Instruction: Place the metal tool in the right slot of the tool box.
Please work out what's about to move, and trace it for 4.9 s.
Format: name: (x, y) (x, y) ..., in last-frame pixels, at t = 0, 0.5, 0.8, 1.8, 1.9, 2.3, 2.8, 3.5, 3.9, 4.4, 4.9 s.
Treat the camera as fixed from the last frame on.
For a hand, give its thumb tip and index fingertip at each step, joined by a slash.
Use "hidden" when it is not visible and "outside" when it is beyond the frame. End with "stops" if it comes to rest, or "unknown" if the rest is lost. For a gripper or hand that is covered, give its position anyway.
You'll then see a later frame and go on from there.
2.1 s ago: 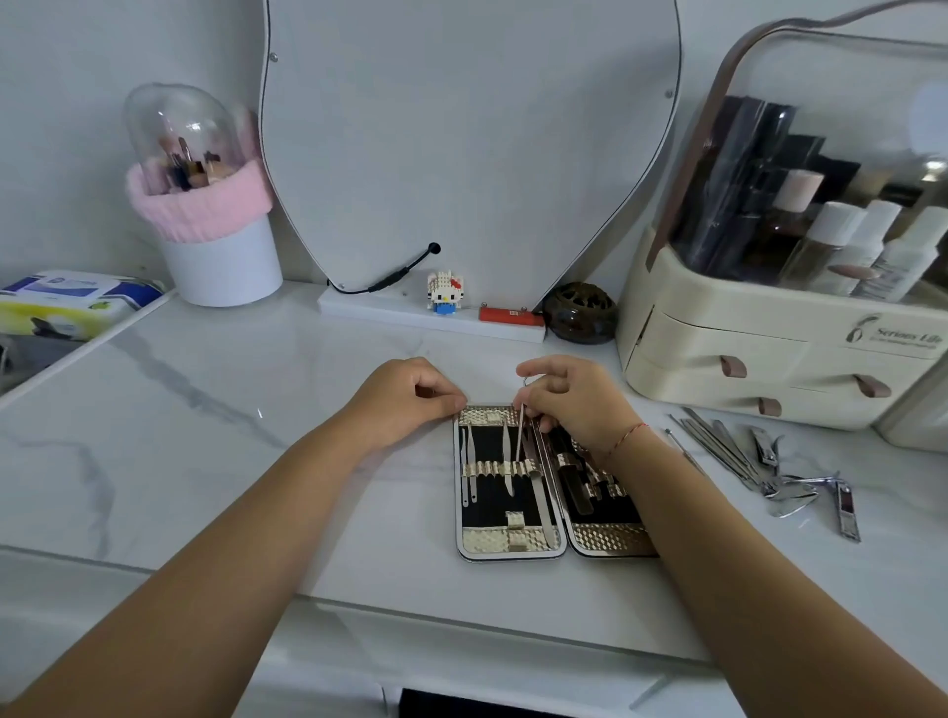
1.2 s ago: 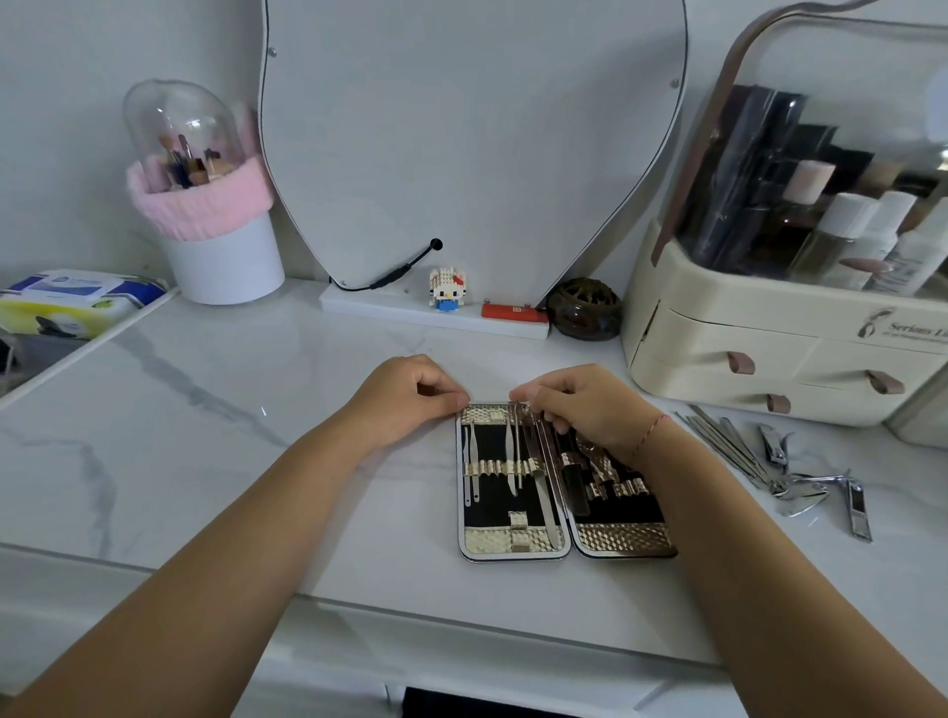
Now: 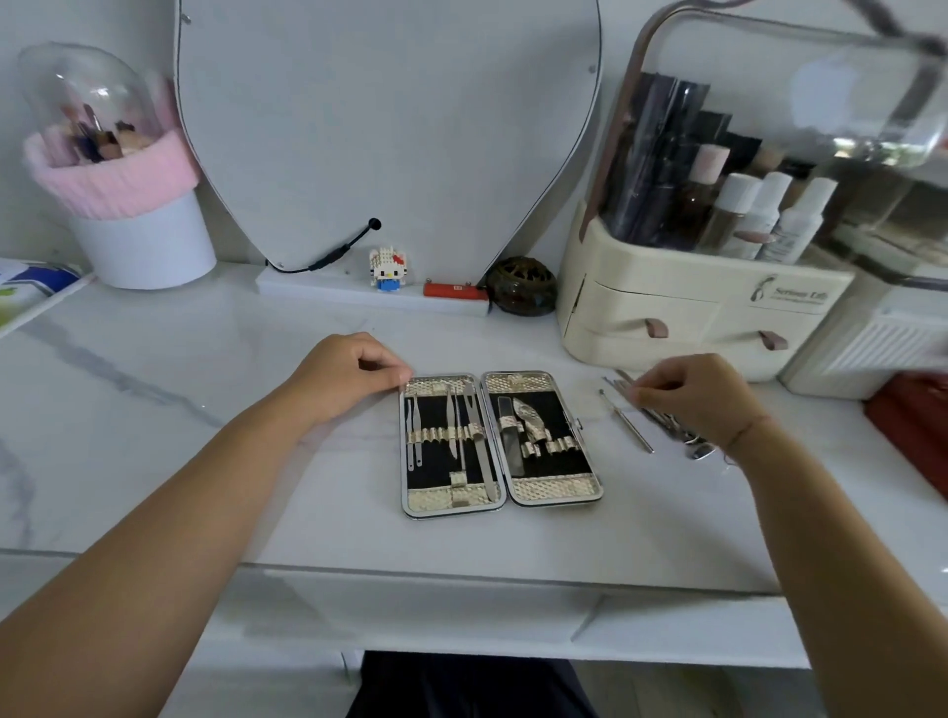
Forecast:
long pointed metal manicure tool: (627, 420) (622, 423) (611, 411) (523, 422) (522, 428) (531, 447) stops
thin metal needle tool: hidden hidden hidden hidden hidden hidden hidden (637, 387) (553, 382) (562, 408) (567, 430)
right hand: (626, 393)/(634, 396) (615, 411)/(642, 424) (601, 393)/(599, 406) (512, 385)/(509, 386) (509, 391)/(505, 387) (514, 398)/(512, 399) (635, 404)/(638, 402) (627, 386)/(637, 398) (544, 364)/(536, 346) (555, 386)/(548, 378) (559, 401)/(548, 398)

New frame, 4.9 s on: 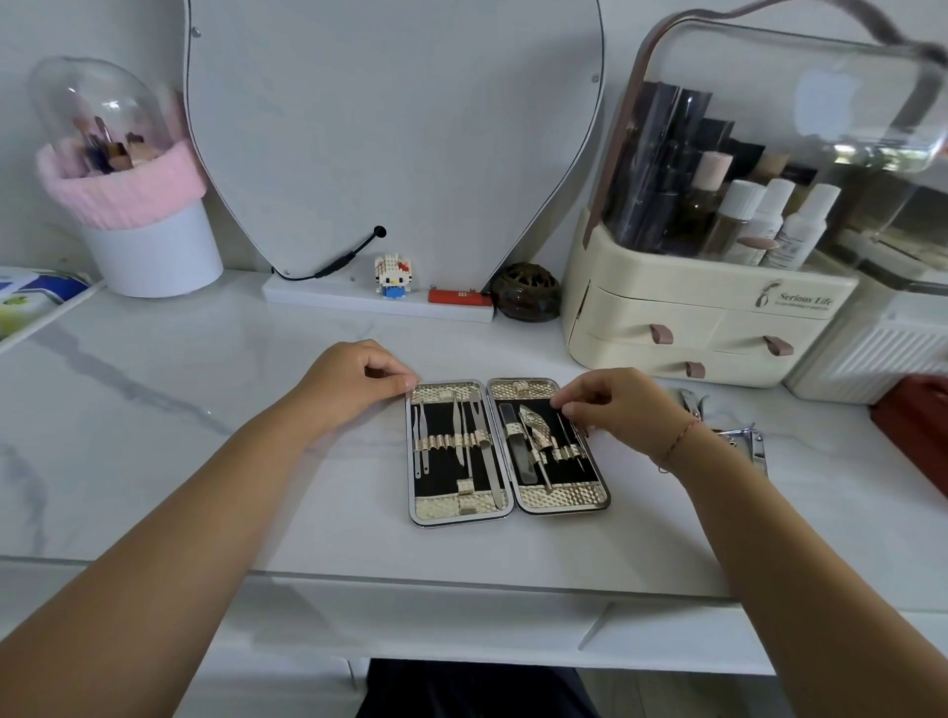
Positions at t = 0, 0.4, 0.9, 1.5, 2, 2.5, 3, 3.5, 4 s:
thin metal ear pick: (611, 412) (611, 412) (611, 412) (619, 414) (618, 411) (570, 407) (571, 420) (576, 447) (575, 448)
right hand: (565, 408)/(553, 405) (557, 420)/(554, 416) (589, 392)/(585, 387) (609, 406)/(613, 407) (613, 397)/(637, 417) (567, 402)/(554, 378) (559, 393)/(560, 381) (558, 419)/(559, 416) (645, 410)/(646, 413)

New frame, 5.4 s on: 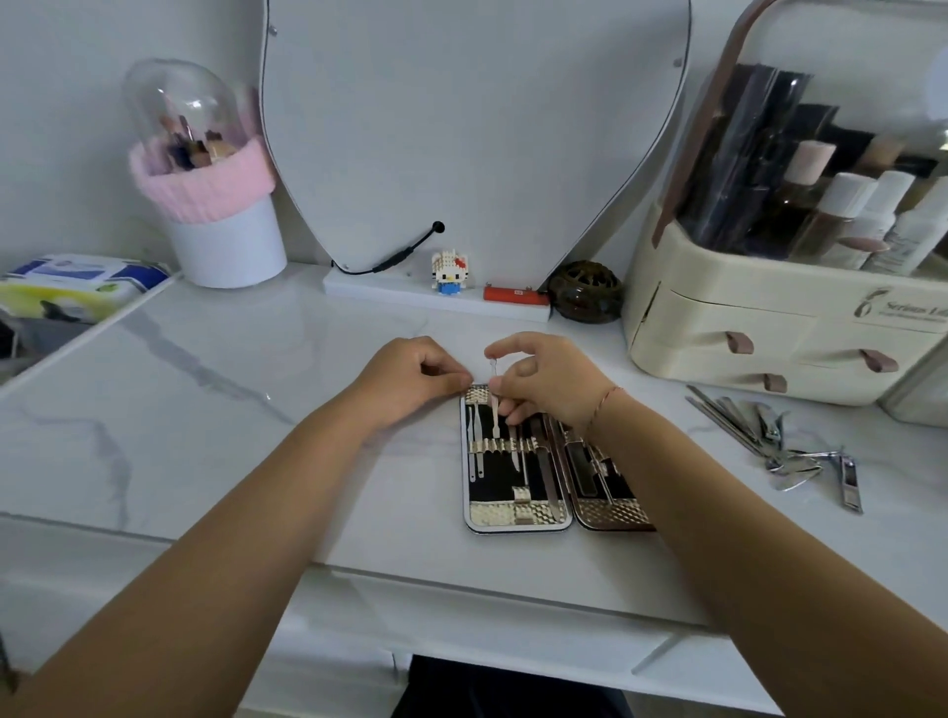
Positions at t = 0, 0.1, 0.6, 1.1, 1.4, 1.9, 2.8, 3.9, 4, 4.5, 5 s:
metal cuticle pusher: (495, 397) (493, 397) (488, 415) (487, 442) stops
small metal manicure pick: hidden hidden hidden hidden hidden hidden (701, 434) (629, 413) (619, 416) (616, 423) (617, 426)
right hand: (489, 384)/(484, 355) (486, 383)/(485, 356) (484, 383)/(480, 368) (483, 348)/(474, 391) (486, 353)/(476, 387) (716, 389)/(708, 393) (713, 429)/(711, 442) (629, 403)/(622, 387) (619, 402)/(613, 387) (611, 396)/(604, 388) (611, 397)/(606, 388)

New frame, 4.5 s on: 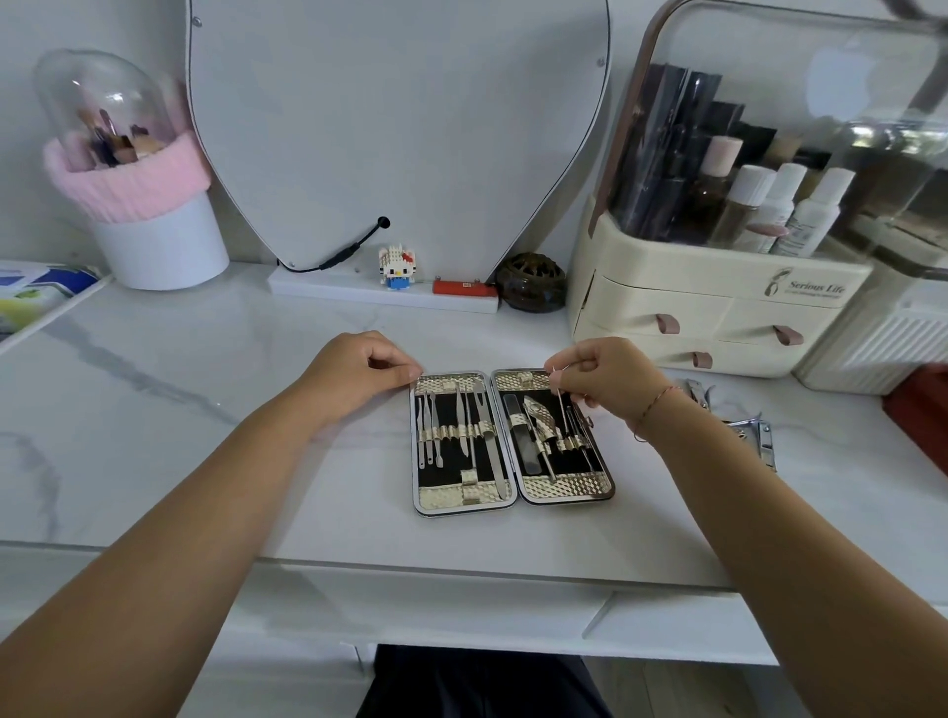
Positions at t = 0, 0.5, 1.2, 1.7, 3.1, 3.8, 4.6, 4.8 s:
small metal manicure pick: (561, 406) (563, 409) (570, 437) stops
right hand: (554, 380)/(548, 372) (554, 381)/(550, 373) (563, 376)/(548, 396) (584, 373)/(560, 384) (649, 410)/(652, 413) (640, 406)/(640, 411) (638, 406)/(636, 411) (641, 407)/(633, 401)

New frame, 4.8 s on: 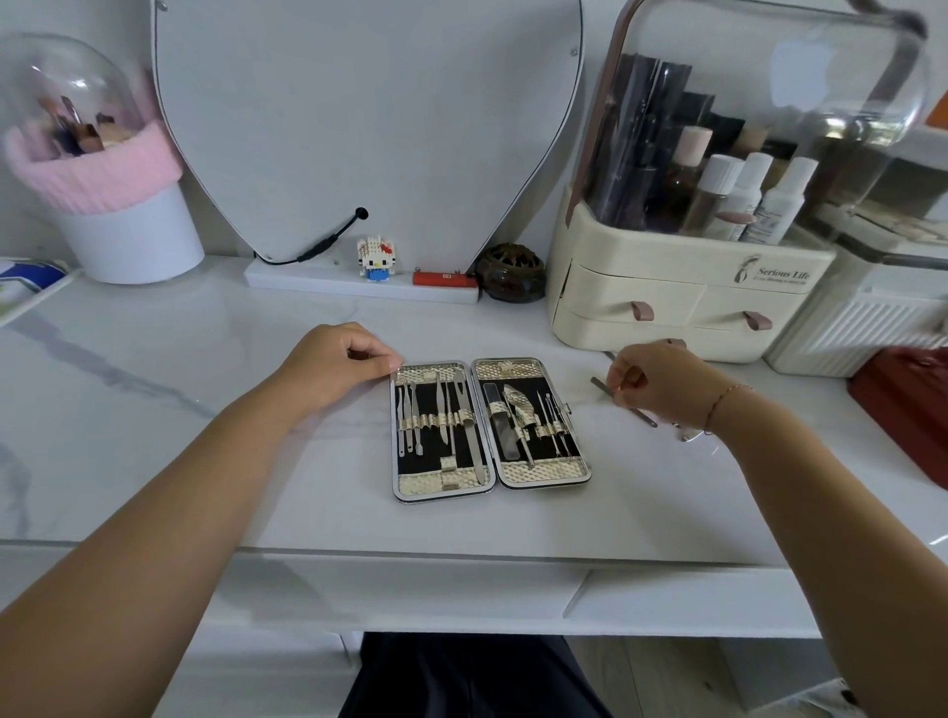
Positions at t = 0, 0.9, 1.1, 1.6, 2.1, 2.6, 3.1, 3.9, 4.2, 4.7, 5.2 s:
flat metal manicure tool: (624, 401) (421, 377) (423, 393) (425, 418) stops
flat metal cuticle tool: hidden (623, 372) (623, 372) (623, 372) (623, 372) (631, 376) (622, 387) (429, 379) (432, 402) (435, 418) (434, 419)
right hand: (618, 393)/(610, 387) (416, 366)/(412, 341) (414, 370)/(409, 354) (410, 368)/(437, 397) (496, 363)/(482, 360) (624, 371)/(628, 373) (626, 380)/(626, 391) (427, 364)/(420, 344) (428, 373)/(423, 366) (433, 368)/(423, 378) (442, 374)/(420, 373)

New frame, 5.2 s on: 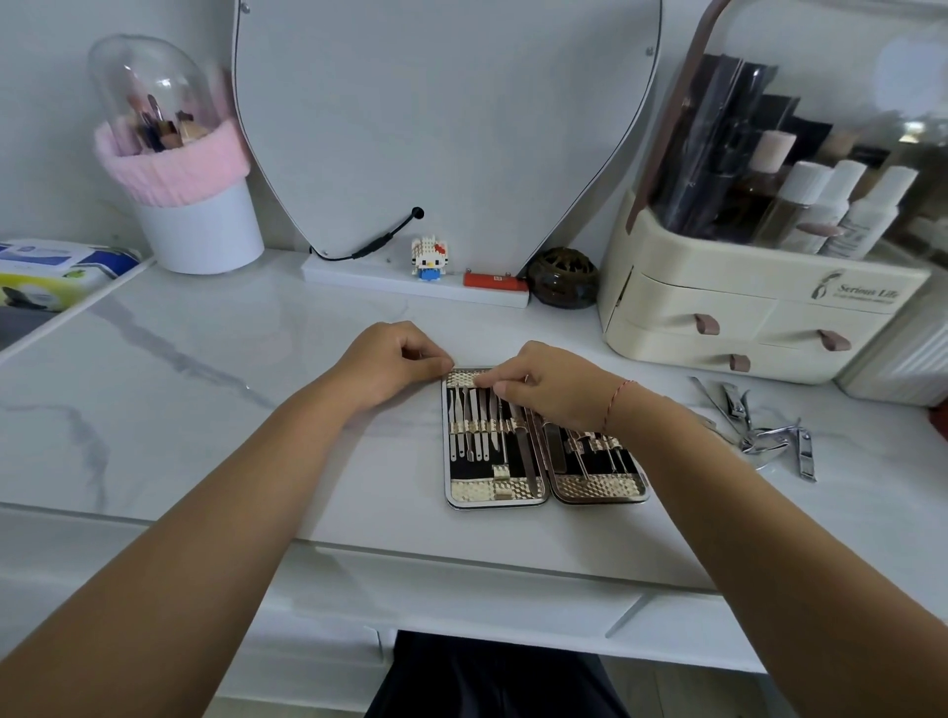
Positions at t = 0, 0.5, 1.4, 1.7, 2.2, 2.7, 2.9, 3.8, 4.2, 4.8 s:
flat metal manicure blade: (711, 428) (706, 424) (700, 418) (696, 418) (700, 419) (703, 419) (698, 422) (533, 378) (511, 391) (508, 408)
right hand: (494, 378)/(471, 376) (585, 371)/(583, 365) (693, 413)/(702, 420) (688, 413)/(696, 417) (694, 421)/(711, 421) (699, 424)/(713, 431) (699, 422)/(708, 429) (523, 359)/(513, 344) (506, 368)/(508, 353) (505, 361)/(499, 368)

